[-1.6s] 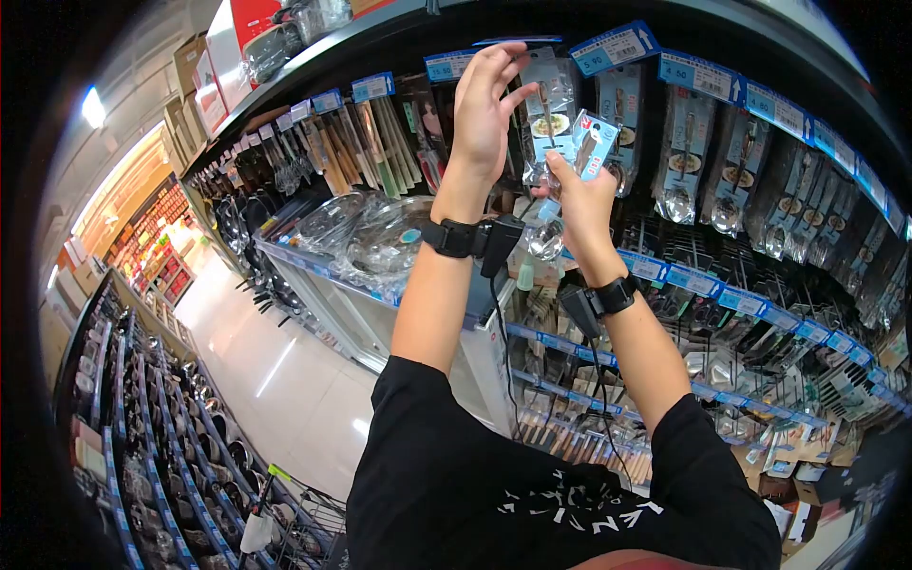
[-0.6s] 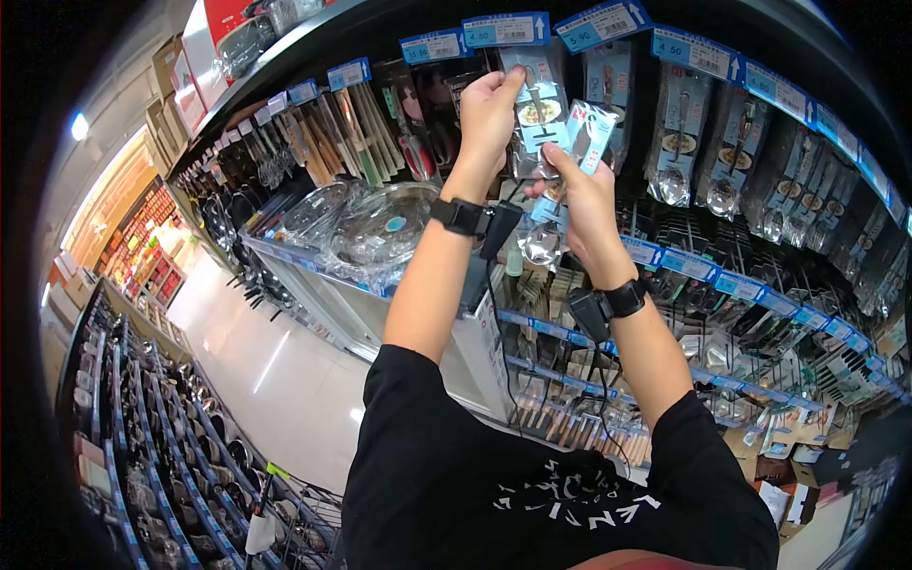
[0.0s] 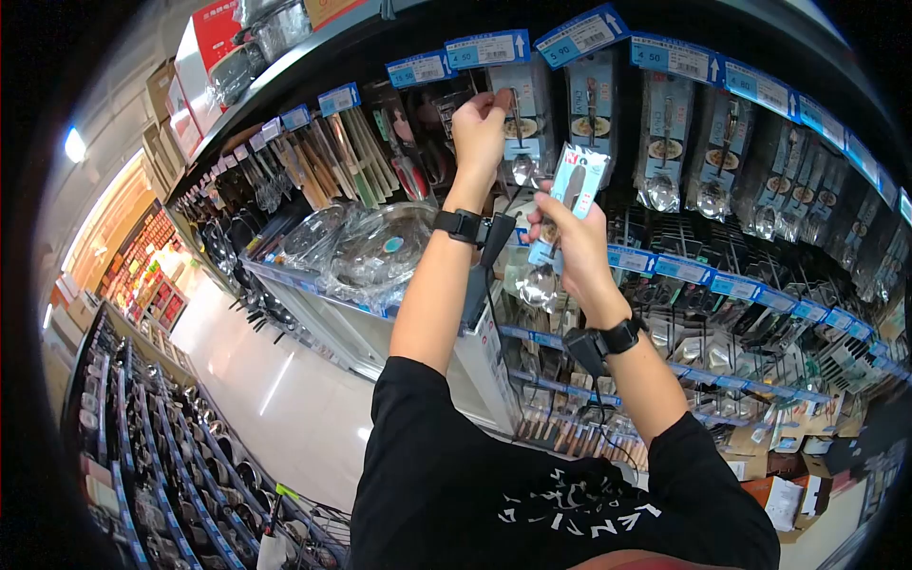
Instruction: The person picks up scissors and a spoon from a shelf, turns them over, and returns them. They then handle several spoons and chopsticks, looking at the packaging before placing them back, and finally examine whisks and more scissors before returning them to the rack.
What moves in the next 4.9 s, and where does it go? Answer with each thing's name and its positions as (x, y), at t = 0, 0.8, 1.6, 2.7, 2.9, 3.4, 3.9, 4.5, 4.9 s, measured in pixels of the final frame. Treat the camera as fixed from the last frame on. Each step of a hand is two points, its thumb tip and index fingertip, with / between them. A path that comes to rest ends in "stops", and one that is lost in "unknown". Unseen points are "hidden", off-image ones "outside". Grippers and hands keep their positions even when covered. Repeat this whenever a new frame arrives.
large spoon in blue pack: (561, 217) (635, 277) (701, 292) (711, 267) (700, 270) (699, 279) (702, 289) (772, 242) (776, 202)
left hand: (507, 94)/(508, 99) (507, 66)/(500, 58) (663, 343)/(667, 343) (690, 351)/(692, 342) (685, 359)/(685, 344) (677, 376)/(679, 348) (674, 382)/(678, 357) (702, 198)/(698, 188) (731, 86)/(745, 66)
right hand: (542, 196)/(541, 189) (614, 266)/(603, 256) (720, 270)/(693, 251) (717, 296)/(706, 294) (707, 297)/(696, 294) (703, 313)/(692, 308) (701, 325)/(691, 324) (773, 270)/(767, 258) (766, 228)/(773, 213)

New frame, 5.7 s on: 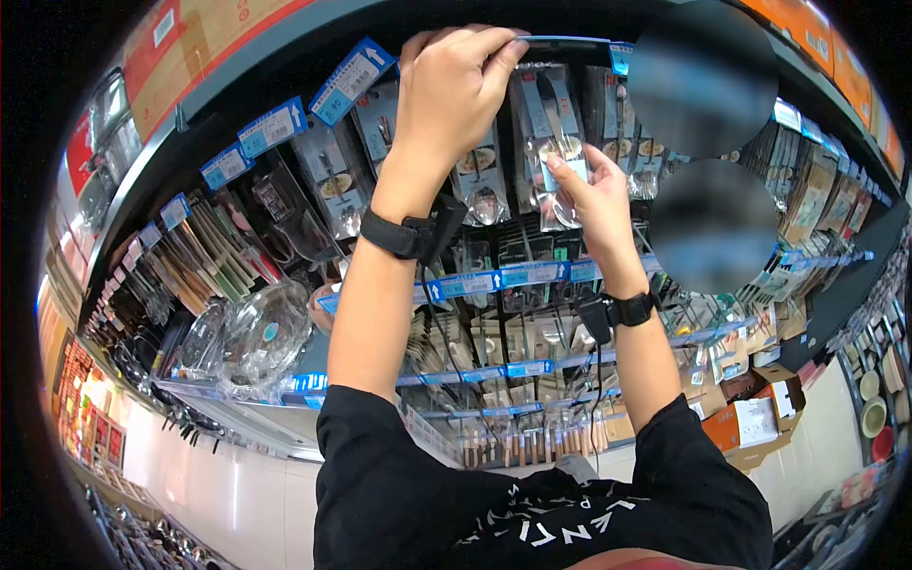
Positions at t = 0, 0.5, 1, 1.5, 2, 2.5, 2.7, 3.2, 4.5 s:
left hand: (520, 52)/(515, 35) (484, 351)/(480, 328) (528, 509)/(509, 500) outside outside outside outside outside outside
right hand: (553, 158)/(555, 155) (598, 340)/(591, 332) (507, 431)/(498, 430) outside outside outside outside outside outside

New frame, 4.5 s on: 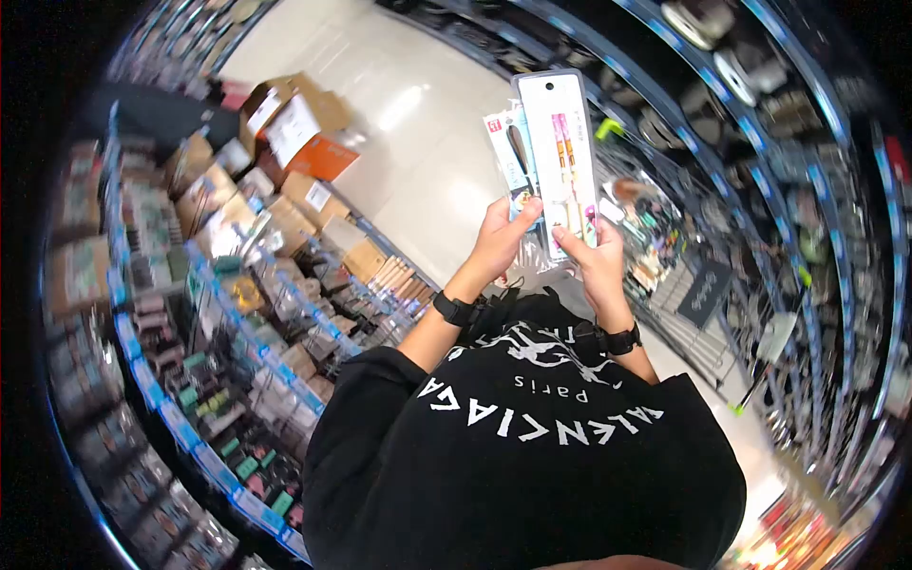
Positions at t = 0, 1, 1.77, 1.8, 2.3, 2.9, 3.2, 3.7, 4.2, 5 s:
pink chopsticks in white pack: (560, 164) (316, 63) (253, 13) (251, 17) outside outside outside outside outside outside
fork in blue pack: (516, 171) (293, 75) (188, 124) (184, 125) (130, 126) (209, 46) (211, 47) (201, 42) (196, 47) (235, 11)
fork in blue pack: (529, 160) (297, 65) (190, 114) (185, 117) (130, 122) (211, 42) hidden hidden hidden hidden
left hand: (535, 202)/(548, 197) (325, 76)/(327, 76) (198, 113)/(201, 115) (195, 113)/(198, 117) (142, 113)/(146, 110) (219, 36)/(219, 46) (221, 40)/(227, 41) (206, 37)/(210, 39) (204, 39)/(207, 44) outside/(247, 6)
right hand: (558, 232)/(563, 219) (332, 80)/(328, 46) (239, 30)/(244, 33) (236, 33)/(243, 33) (228, 6)/(227, 11) outside outside outside outside outside

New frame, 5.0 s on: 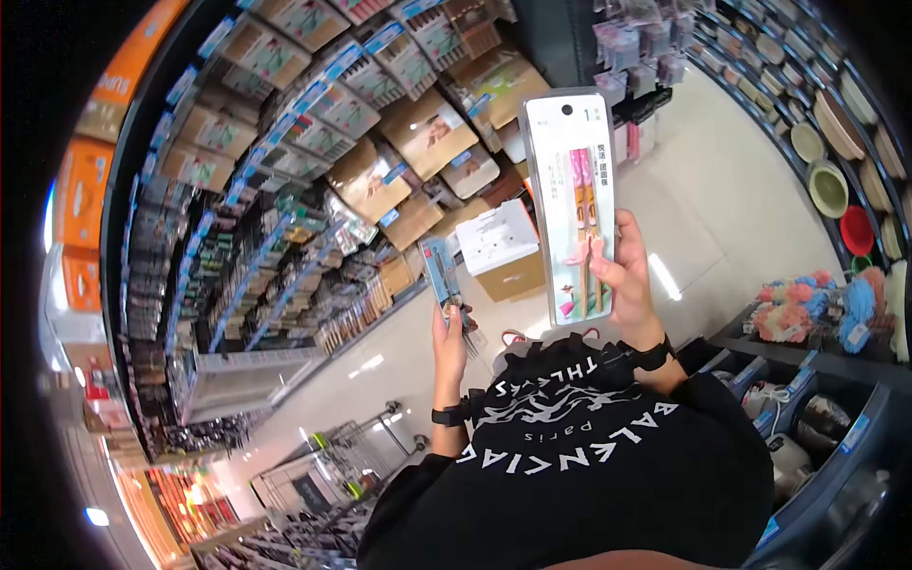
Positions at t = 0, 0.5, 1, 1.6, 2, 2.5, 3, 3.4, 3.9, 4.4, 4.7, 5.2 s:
pink chopsticks in white pack: (573, 208) (451, 236) (377, 266) (472, 222) (629, 222) (714, 205) (743, 181) (647, 208) (731, 238) (578, 235) (483, 239) (396, 291)
fork in blue pack: (443, 285) (383, 313) (347, 326) (326, 352) (336, 354) (367, 341) (395, 373) (383, 412) (335, 414) (328, 409) (324, 407) (325, 401)
left hand: (454, 306)/(460, 299) (400, 333)/(404, 328) (360, 341)/(367, 338) (339, 360)/(345, 358) (351, 365)/(357, 361) (383, 351)/(390, 347) (416, 377)/(421, 370) (404, 416)/(406, 406) (353, 417)/(356, 407) (340, 414)/(343, 406) (337, 411)/(340, 403) (338, 404)/(340, 395)
right hand: (594, 262)/(595, 212) (474, 283)/(474, 229) (381, 307)/(391, 237) (462, 238)/(495, 198) (619, 214)/(641, 210) (692, 202)/(732, 206) (725, 179)/(751, 175) (637, 233)/(661, 194) (709, 238)/(736, 228) (557, 254)/(593, 218) (489, 283)/(505, 233) (400, 321)/(407, 272)

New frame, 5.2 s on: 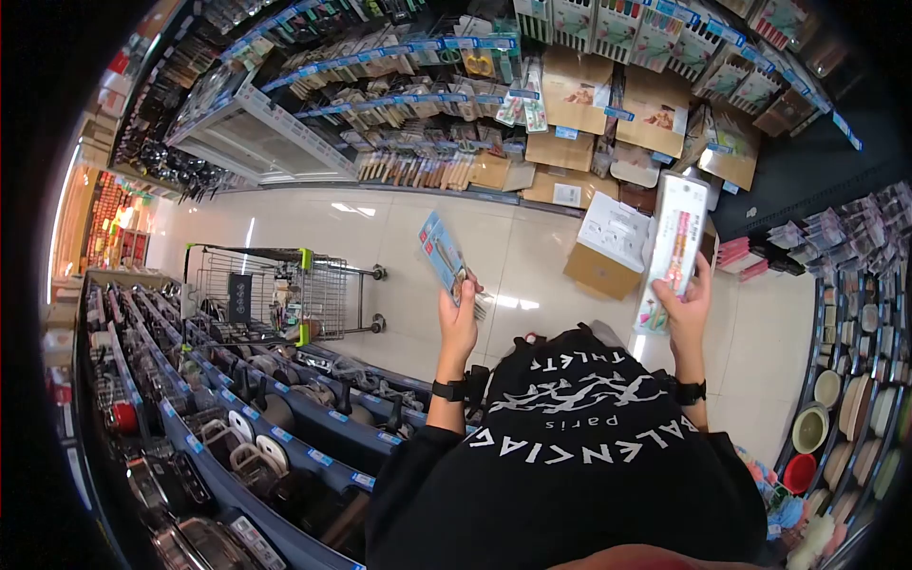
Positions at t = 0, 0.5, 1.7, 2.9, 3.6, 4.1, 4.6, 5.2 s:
pink chopsticks in white pack: (673, 254) (581, 165) (565, 133) hidden hidden hidden hidden hidden
fork in blue pack: (447, 262) (451, 180) (509, 94) (500, 90) (463, 78) (436, 71) (367, 84) (315, 111)
fork in blue pack: hidden hidden hidden hidden (472, 74) (444, 60) (373, 75) (328, 99)
left hand: (469, 281)/(472, 270) (462, 189)/(470, 189) (514, 99)/(514, 97) (509, 94)/(509, 95) (471, 80)/(469, 86) (450, 76)/(447, 77) (381, 84)/(380, 84) (323, 114)/(330, 111)
right hand: (658, 282)/(691, 250) (568, 189)/(577, 175) (563, 142)/(565, 139) (535, 117)/(538, 116) (529, 83)/(528, 83) (436, 66)/(437, 65) (379, 77)/(381, 79) (325, 103)/(329, 100)

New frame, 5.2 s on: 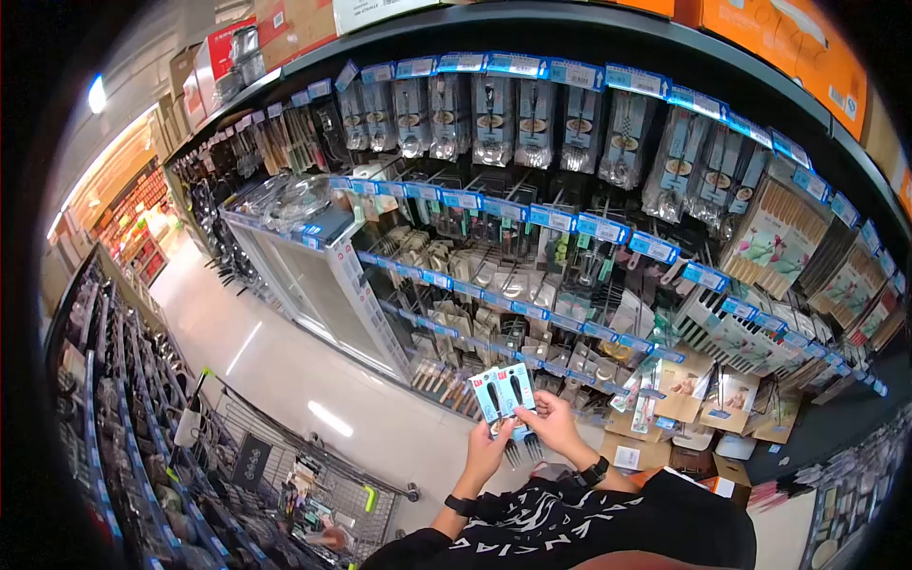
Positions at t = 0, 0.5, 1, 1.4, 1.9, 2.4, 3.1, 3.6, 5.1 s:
fork in blue pack: (493, 406) (469, 352) (491, 284) (518, 231) (523, 227) (502, 194) (516, 196) (544, 241) (553, 82)
fork in blue pack: (520, 403) (492, 345) (516, 288) (545, 236) (548, 226) (552, 204) (546, 206) (579, 248) (596, 134)
left hand: (510, 422)/(513, 416) (478, 366)/(485, 364) (506, 301)/(508, 296) (520, 245)/(530, 240) (527, 255)/(520, 226) (498, 198)/(505, 191) (513, 208)/(511, 193) (538, 261)/(541, 253) (538, 96)/(570, 83)
right hand: (518, 411)/(519, 403) (490, 354)/(495, 352) (513, 294)/(517, 296) (539, 243)/(544, 242) (543, 229)/(549, 225) (549, 210)/(545, 207) (542, 219)/(540, 214) (555, 263)/(559, 259) (588, 148)/(604, 129)

